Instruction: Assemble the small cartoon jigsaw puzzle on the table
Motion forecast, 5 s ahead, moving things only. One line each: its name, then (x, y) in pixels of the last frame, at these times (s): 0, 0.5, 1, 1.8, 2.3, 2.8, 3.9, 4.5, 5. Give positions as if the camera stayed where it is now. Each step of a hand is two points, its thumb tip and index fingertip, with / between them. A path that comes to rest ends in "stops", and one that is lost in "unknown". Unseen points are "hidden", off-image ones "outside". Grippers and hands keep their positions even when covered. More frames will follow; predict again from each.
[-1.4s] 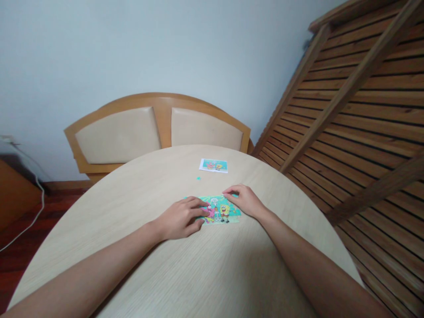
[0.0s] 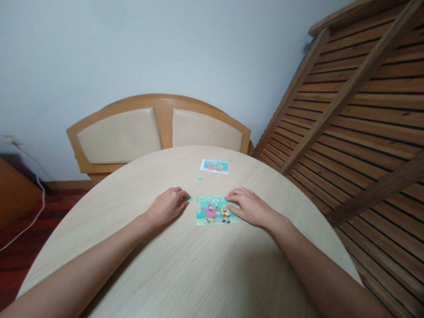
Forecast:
turquoise puzzle piece: (189, 201) (193, 202) (192, 203) (198, 204) (198, 206) stops
turquoise puzzle piece: (199, 178) (199, 178) (199, 178) (199, 178) (199, 178) (199, 178) (194, 194) (190, 198) (194, 197)
left hand: (187, 202)/(189, 200) (191, 204)/(194, 201) (192, 205)/(194, 200) (200, 208)/(201, 201) (198, 208)/(201, 202) (197, 210)/(201, 209) (194, 195)/(195, 197) (191, 201)/(192, 195) (191, 201)/(195, 194)
right hand: (227, 206)/(224, 203) (227, 206)/(223, 203) (227, 206)/(224, 203) (227, 206)/(225, 203) (227, 206)/(225, 204) (227, 207)/(225, 203) (242, 197)/(239, 195) (216, 211)/(211, 205) unknown

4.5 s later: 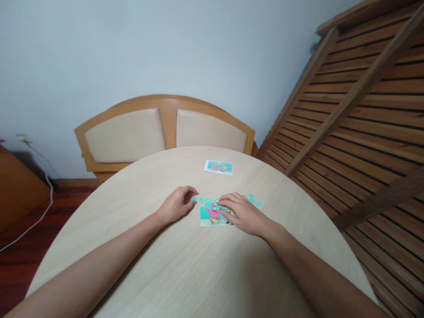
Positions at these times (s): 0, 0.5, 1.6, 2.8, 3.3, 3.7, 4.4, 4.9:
turquoise puzzle piece: (194, 199) (198, 198) (202, 201) stops
left hand: (195, 201)/(196, 195) (195, 202)/(199, 195) (202, 202)/(202, 197) (201, 206)/(205, 206) (200, 221)/(208, 215) (204, 222)/(206, 216) (214, 226)/(219, 215) (213, 219)/(212, 218)

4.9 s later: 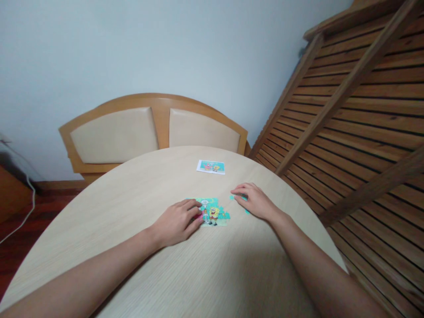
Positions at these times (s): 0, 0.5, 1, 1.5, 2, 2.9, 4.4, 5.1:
turquoise puzzle piece: (232, 197) (231, 200) (224, 201) (225, 201) (227, 202) (229, 203) hidden (232, 204)
right hand: (236, 196)/(231, 194) (231, 202)/(232, 200) (226, 199)/(224, 200) (227, 200)/(226, 200) (231, 201)/(228, 201) (232, 202)/(226, 202) (229, 203)/(237, 206) (231, 203)/(232, 204)

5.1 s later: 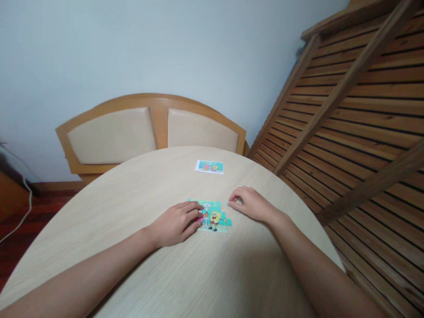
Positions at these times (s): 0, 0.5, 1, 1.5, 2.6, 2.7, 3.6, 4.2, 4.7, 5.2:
turquoise puzzle piece: hidden hidden hidden hidden (249, 202) (250, 201) (226, 199) (221, 202) stops
right hand: (228, 203)/(230, 204) (229, 202)/(227, 204) (231, 205)/(223, 204) (231, 206)/(228, 205) (248, 203)/(248, 202) (249, 204)/(249, 204) (228, 199)/(224, 200) (223, 201)/(219, 202) (223, 207)/(221, 203) (229, 205)/(228, 202)

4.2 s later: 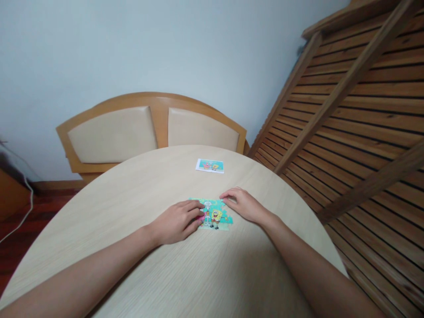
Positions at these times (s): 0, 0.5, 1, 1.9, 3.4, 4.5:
right hand: (224, 200)/(220, 200) (223, 205)/(221, 202) (230, 203)/(229, 201) (229, 204)/(229, 202) (240, 205)/(247, 209) (234, 212)/(232, 205)

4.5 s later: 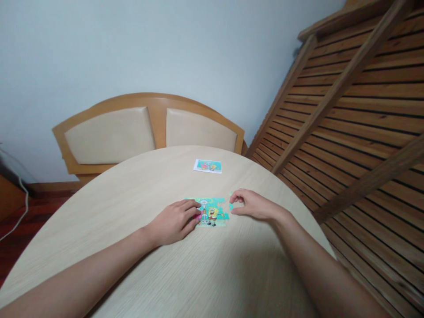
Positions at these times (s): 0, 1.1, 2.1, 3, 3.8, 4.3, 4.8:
turquoise puzzle piece: hidden hidden (241, 196) (230, 200) (222, 202) stops
right hand: (232, 211)/(230, 205) (226, 208)/(225, 206) (242, 197)/(241, 196) (232, 200)/(229, 198) (223, 200)/(219, 202) (221, 199)/(217, 202) (222, 203)/(220, 205)

